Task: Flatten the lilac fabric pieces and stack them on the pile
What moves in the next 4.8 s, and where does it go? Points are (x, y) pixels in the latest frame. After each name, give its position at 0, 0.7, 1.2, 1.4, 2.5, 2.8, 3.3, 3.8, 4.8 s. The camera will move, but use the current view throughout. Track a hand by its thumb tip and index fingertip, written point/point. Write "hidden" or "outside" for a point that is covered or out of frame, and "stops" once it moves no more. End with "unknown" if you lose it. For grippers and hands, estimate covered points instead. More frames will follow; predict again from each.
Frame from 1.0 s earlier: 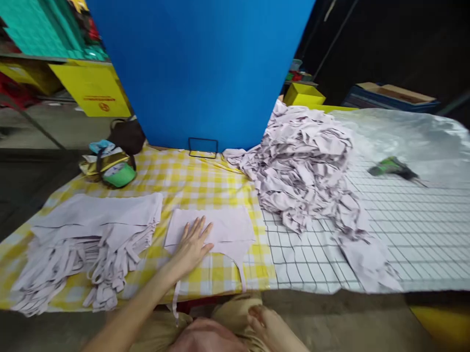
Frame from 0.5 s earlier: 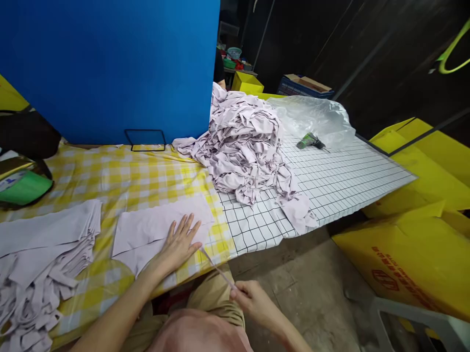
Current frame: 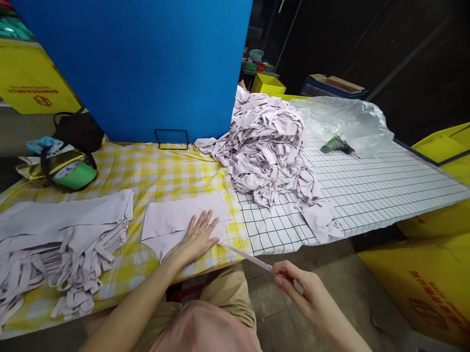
right hand: (277, 276)/(271, 277) (268, 254)/(260, 249) (242, 236)/(237, 234) (240, 241)/(231, 231) (218, 222)/(212, 223) (217, 218)/(211, 218) (215, 216)/(211, 218) (211, 217)/(207, 218) (230, 276)/(232, 261)

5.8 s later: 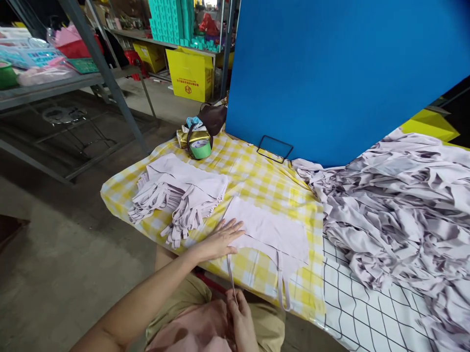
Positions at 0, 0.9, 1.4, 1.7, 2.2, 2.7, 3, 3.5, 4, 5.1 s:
left hand: (237, 251)/(248, 233) (235, 250)/(248, 233) (233, 251)/(247, 233) (236, 249)/(249, 233) (264, 235)/(256, 246) (261, 236)/(256, 249) (260, 238)/(255, 250) (248, 234)/(249, 232) (249, 227)/(249, 229) (249, 227)/(246, 230)

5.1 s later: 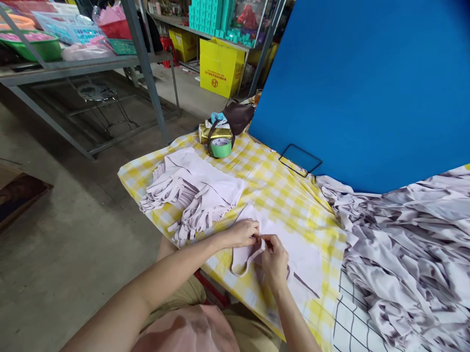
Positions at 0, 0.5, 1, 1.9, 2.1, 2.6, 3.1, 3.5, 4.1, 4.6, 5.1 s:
lilac camisole with straps: (279, 254) (279, 254) (279, 255) (277, 252) (300, 237) (278, 264) (274, 271) (300, 316) (270, 264) (269, 259) (272, 255)
left hand: (259, 241)/(255, 244) (251, 244)/(256, 247) (248, 229)/(253, 230) (254, 211)/(254, 212) (269, 195)/(268, 194) (223, 240)/(247, 245) (216, 252)/(235, 257) (249, 229)/(244, 233) (247, 214)/(246, 215) (248, 213)/(247, 213) (247, 222)/(255, 212)
right hand: (264, 243)/(259, 241) (263, 264)/(257, 250) (242, 320)/(238, 294) unknown

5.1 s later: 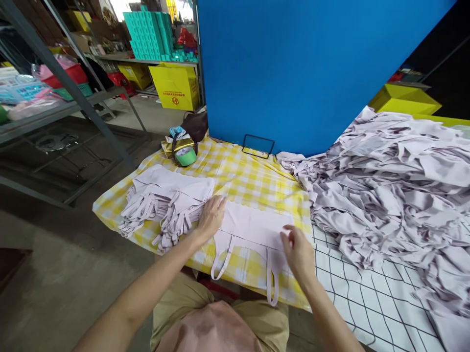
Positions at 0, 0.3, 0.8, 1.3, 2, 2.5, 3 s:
lilac camisole with straps: (253, 233) (255, 233) (255, 232) (254, 233) (251, 225) (168, 190) (174, 188)
left hand: (224, 212)/(228, 201) (237, 240)/(246, 228) (254, 249)/(266, 237) (254, 231)/(260, 219) (215, 202)/(218, 207) (132, 158)/(134, 156) (145, 165)/(147, 161)
right hand: (280, 236)/(279, 231) (217, 289)/(215, 285) (261, 298)/(262, 290) (286, 280)/(285, 272) (288, 220)/(293, 220) (205, 179)/(209, 173) (213, 183)/(213, 175)

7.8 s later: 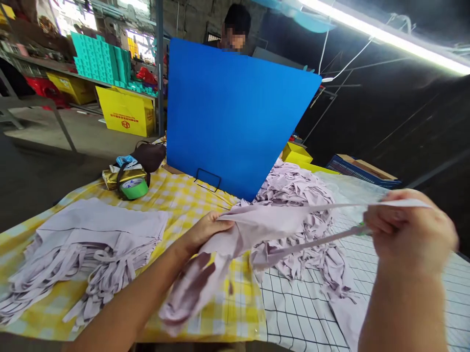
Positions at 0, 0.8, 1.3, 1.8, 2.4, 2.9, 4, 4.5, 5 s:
lilac camisole with straps: (239, 235) (206, 260) (181, 271) (178, 274) (187, 289) (187, 297) (209, 289) (265, 258) (202, 261)
loose lilac fabric piece: hidden (264, 261) (288, 264) (284, 270) stops
left hand: (235, 226)/(239, 228) (211, 236)/(211, 244) (171, 257)/(176, 244) (187, 253)/(195, 252) (146, 251)/(156, 250) (174, 314)/(179, 294) (154, 222)/(161, 221) (155, 200)/(175, 191) (210, 213)/(219, 218)
right hand: (393, 195)/(397, 208) (218, 260)/(217, 240) (312, 261)/(312, 260) (177, 318)/(177, 301) (219, 304)/(223, 318) (200, 351)/(192, 317) (251, 299)/(248, 303) unknown

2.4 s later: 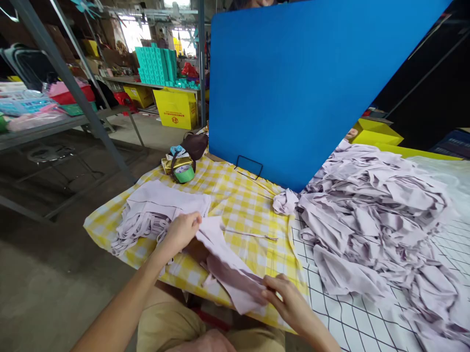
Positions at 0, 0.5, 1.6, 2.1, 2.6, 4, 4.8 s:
lilac camisole with straps: (229, 266) (228, 272) (251, 271) (324, 255) (246, 244) (251, 263) (248, 249)
left hand: (195, 225)/(202, 227) (218, 283)/(222, 268) (201, 202)/(206, 202) (202, 181)/(219, 174) (254, 197)/(264, 203) (215, 228)/(217, 229) (213, 224)/(222, 224)
right hand: (261, 289)/(264, 302) (240, 322)/(233, 291) (300, 295)/(296, 297) unknown

